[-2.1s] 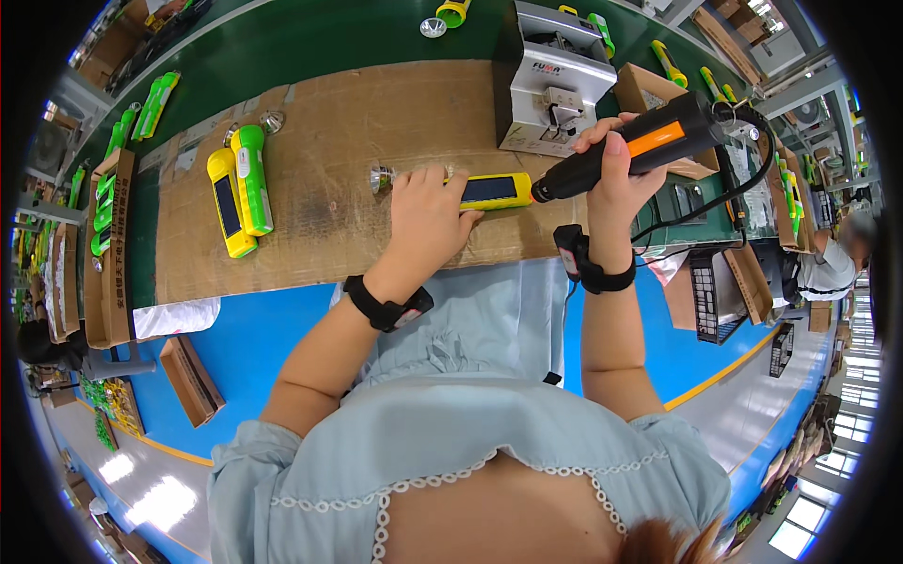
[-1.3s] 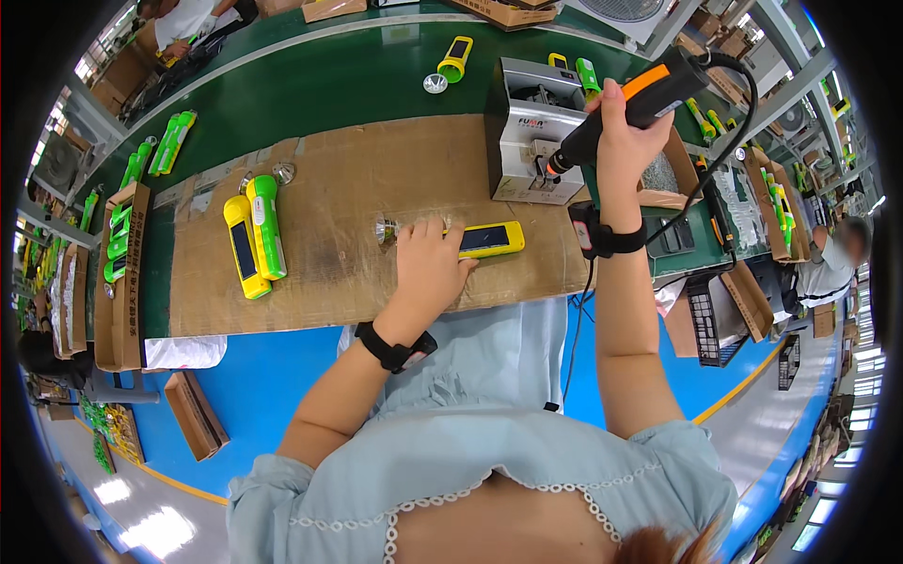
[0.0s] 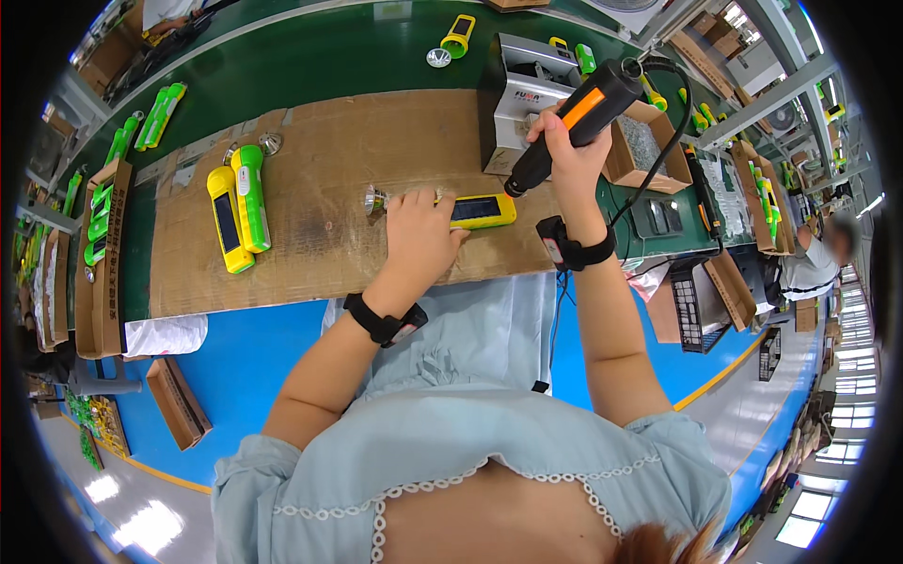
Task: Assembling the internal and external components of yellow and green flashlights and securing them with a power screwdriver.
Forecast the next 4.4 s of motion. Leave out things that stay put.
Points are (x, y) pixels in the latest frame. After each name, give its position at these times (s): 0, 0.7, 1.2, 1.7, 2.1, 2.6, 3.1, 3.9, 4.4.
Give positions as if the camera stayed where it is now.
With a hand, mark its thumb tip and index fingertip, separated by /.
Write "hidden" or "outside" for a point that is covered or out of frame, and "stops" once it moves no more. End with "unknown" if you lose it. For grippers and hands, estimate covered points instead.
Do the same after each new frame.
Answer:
black and orange power screwdriver: (576, 124) (625, 84) (569, 153) (530, 149) (632, 143) (624, 82) (539, 111) (508, 113) (667, 169)
yellow and green solar flashlight: (457, 213) (454, 216) (456, 212) (450, 217) (463, 213) (468, 218) (463, 221) (463, 221) (432, 219)
left hand: (462, 233)/(454, 196) (437, 235)/(429, 200) (455, 234)/(446, 201) (456, 235)/(447, 203) (454, 235)/(443, 203) (451, 239)/(446, 204) (453, 239)/(441, 203) (451, 242)/(440, 205) (400, 259)/(398, 216)
right hand: (539, 117)/(563, 106) (611, 52)/(622, 62) (547, 139)/(558, 117) (475, 157)/(506, 125) (621, 117)/(636, 103) (600, 54)/(622, 60) (513, 95)/(519, 84) (467, 118)/(478, 100) (657, 159)/(666, 146)

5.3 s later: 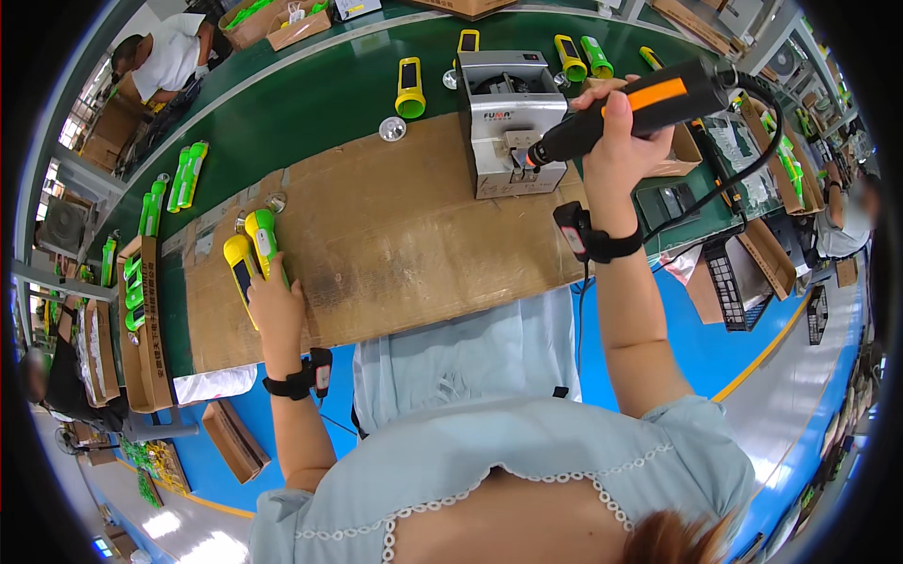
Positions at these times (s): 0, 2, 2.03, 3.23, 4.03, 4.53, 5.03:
black and orange power screwdriver: (631, 111) (588, 157) (589, 168) (560, 206) (578, 83) (619, 115) (611, 117)
yellow and green solar flashlight: (267, 251) (430, 262) stops
left hand: (292, 284)/(273, 256) (485, 267)/(473, 234) stops
right hand: (607, 89)/(628, 82) (573, 124)/(585, 116) (580, 145)/(589, 131) (515, 211)/(544, 174) (534, 67)/(570, 52) (610, 81)/(630, 70) (594, 82)/(611, 73)

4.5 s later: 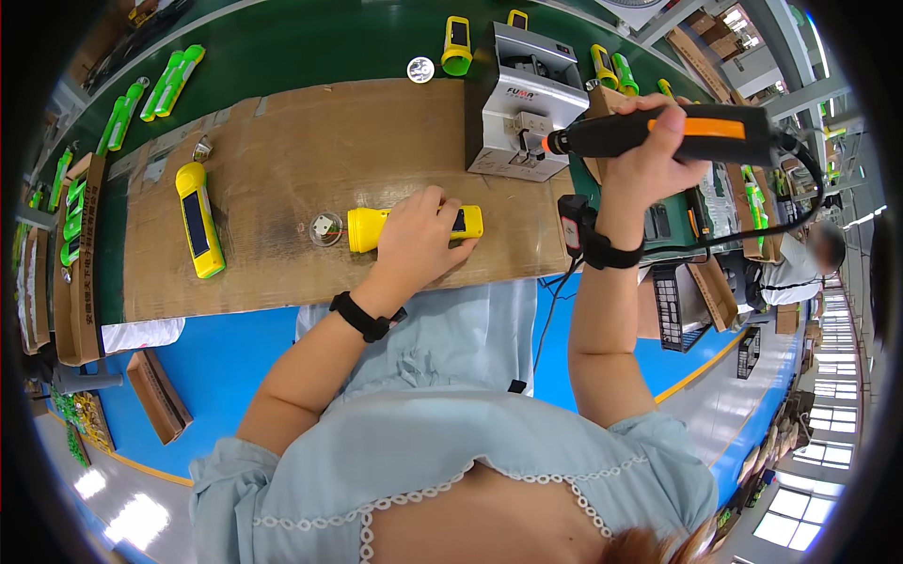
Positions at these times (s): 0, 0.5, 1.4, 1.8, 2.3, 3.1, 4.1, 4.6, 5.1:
black and orange power screwdriver: (663, 134) (655, 133) (605, 153) (596, 146) (569, 146) (640, 109) (552, 182) (548, 176) (636, 98)
yellow and green solar flashlight: (415, 226) (409, 228) (407, 230) (408, 231) (409, 229) (432, 244) (441, 244) (441, 248) (469, 248)
left hand: (471, 241)/(459, 209) (472, 243)/(463, 208) (472, 242)/(463, 207) (474, 242)/(462, 208) (473, 240)/(460, 208) (410, 243)/(414, 196) (443, 252)/(441, 215) (427, 250)/(439, 211) (435, 252)/(438, 214)
right hand: (672, 103)/(683, 99) (655, 98)/(666, 95) (596, 129)/(602, 117) (583, 121)/(590, 114) (536, 133)/(553, 120) (623, 75)/(650, 84) (498, 187)/(533, 155) (495, 184)/(538, 149) (618, 62)/(643, 71)

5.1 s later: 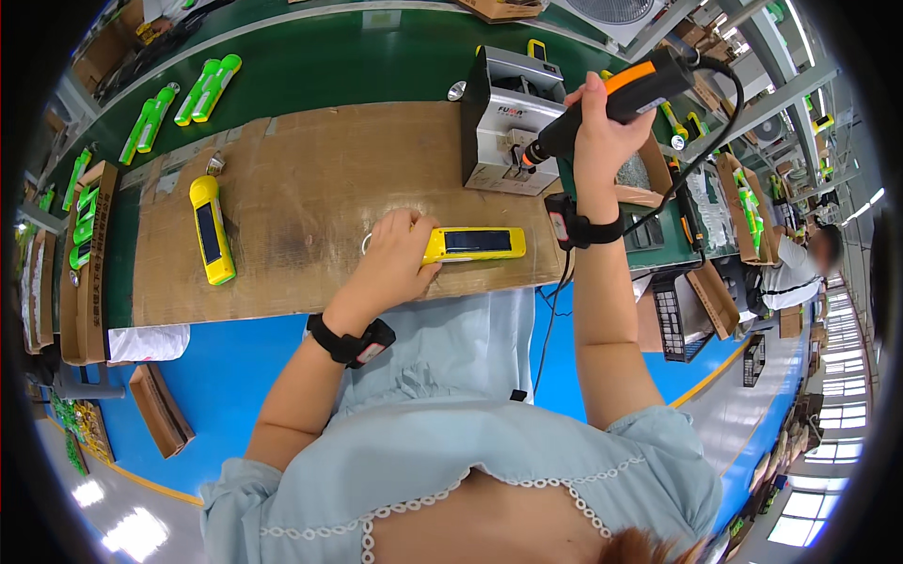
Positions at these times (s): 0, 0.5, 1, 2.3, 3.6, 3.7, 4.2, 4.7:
black and orange power screwdriver: (611, 104) (574, 155) (538, 143) (644, 206) (624, 129) (636, 134) (615, 111) (601, 191)
yellow and green solar flashlight: (461, 244) (456, 247) (447, 246) (404, 248) (469, 53) stops
yellow and green solar flashlight: (210, 231) (210, 231) (210, 231) (210, 231) (406, 246) (409, 246) (409, 235) (413, 233)
left hand: (434, 263)/(436, 227) (435, 264)/(436, 227) (435, 263)/(438, 224) (392, 296)/(371, 264) (441, 284)/(436, 248) (461, 284)/(461, 249) (469, 254)/(466, 217) (472, 254)/(475, 210)
right hand: (591, 73)/(616, 79) (569, 136)/(562, 118) (513, 129)/(519, 110) (638, 224)/(632, 166) (603, 99)/(613, 104) (619, 106)/(626, 110) (588, 86)/(610, 89) (572, 182)/(591, 165)

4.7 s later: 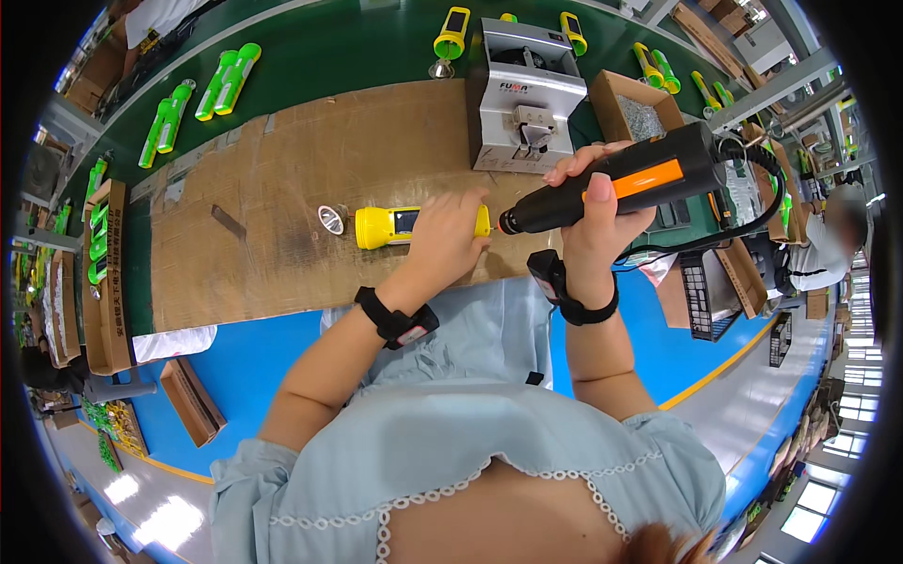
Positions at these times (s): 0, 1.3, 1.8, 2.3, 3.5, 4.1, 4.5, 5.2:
black and orange power screwdriver: (617, 180) (658, 94) (625, 129) (609, 194) (629, 72) (605, 153) (610, 161) (671, 110)
yellow and green solar flashlight: (420, 224) (424, 221) (423, 225) (421, 225) (428, 243) (428, 244) (429, 245) (437, 244)
left hand: (486, 240)/(486, 194) (514, 108)/(501, 79) (481, 240)/(476, 206) (481, 239)/(477, 205) (491, 253)/(482, 221) unknown
right hand: (583, 171)/(606, 150) (633, 61)/(660, 67) (612, 101)/(616, 102) (590, 181)/(611, 156) (607, 43)/(619, 51) (585, 146)/(588, 116) (612, 147)/(609, 124) (660, 82)/(671, 78)

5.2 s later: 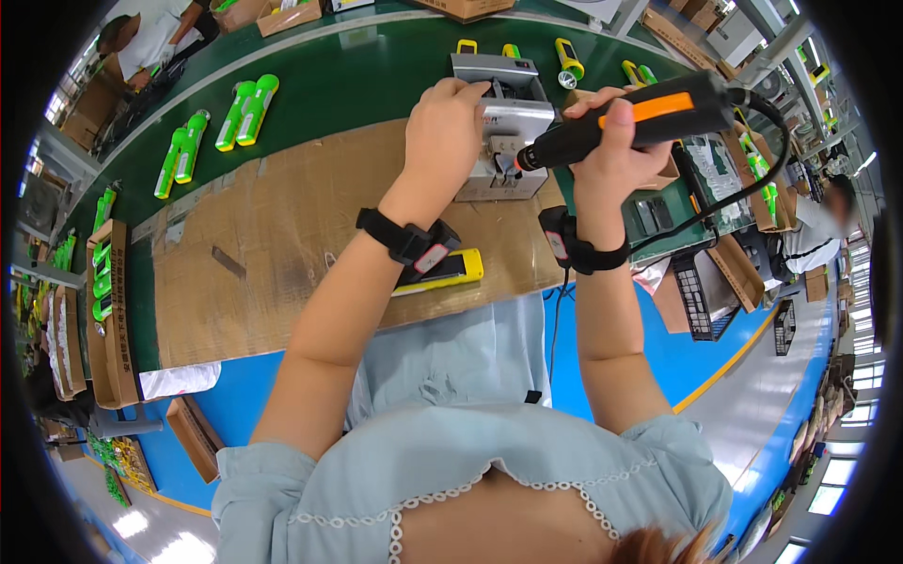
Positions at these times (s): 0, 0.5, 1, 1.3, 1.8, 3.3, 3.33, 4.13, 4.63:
black and orange power screwdriver: (628, 121) (588, 116) (569, 178) (552, 168) (530, 173) (528, 200) (524, 202) (519, 211) (513, 215)
yellow and green solar flashlight: (423, 274) (418, 275) (419, 278) (419, 277) (421, 273) (447, 258) stops
left hand: (479, 110)/(481, 92) (471, 285)/(464, 252) (472, 285)/(466, 251) (473, 282)/(468, 249) (477, 280)/(468, 248) (447, 275)/(440, 242) (448, 275)/(440, 242) (443, 280)/(438, 242) (436, 280)/(433, 242)
right hand: (613, 97)/(625, 90) (564, 90)/(568, 96) (542, 164)/(550, 151) (522, 156)/(531, 147) (484, 187)/(513, 157) (487, 213)/(509, 169) (485, 214)/(506, 171) (466, 226)/(497, 183) (455, 246)/(485, 194)

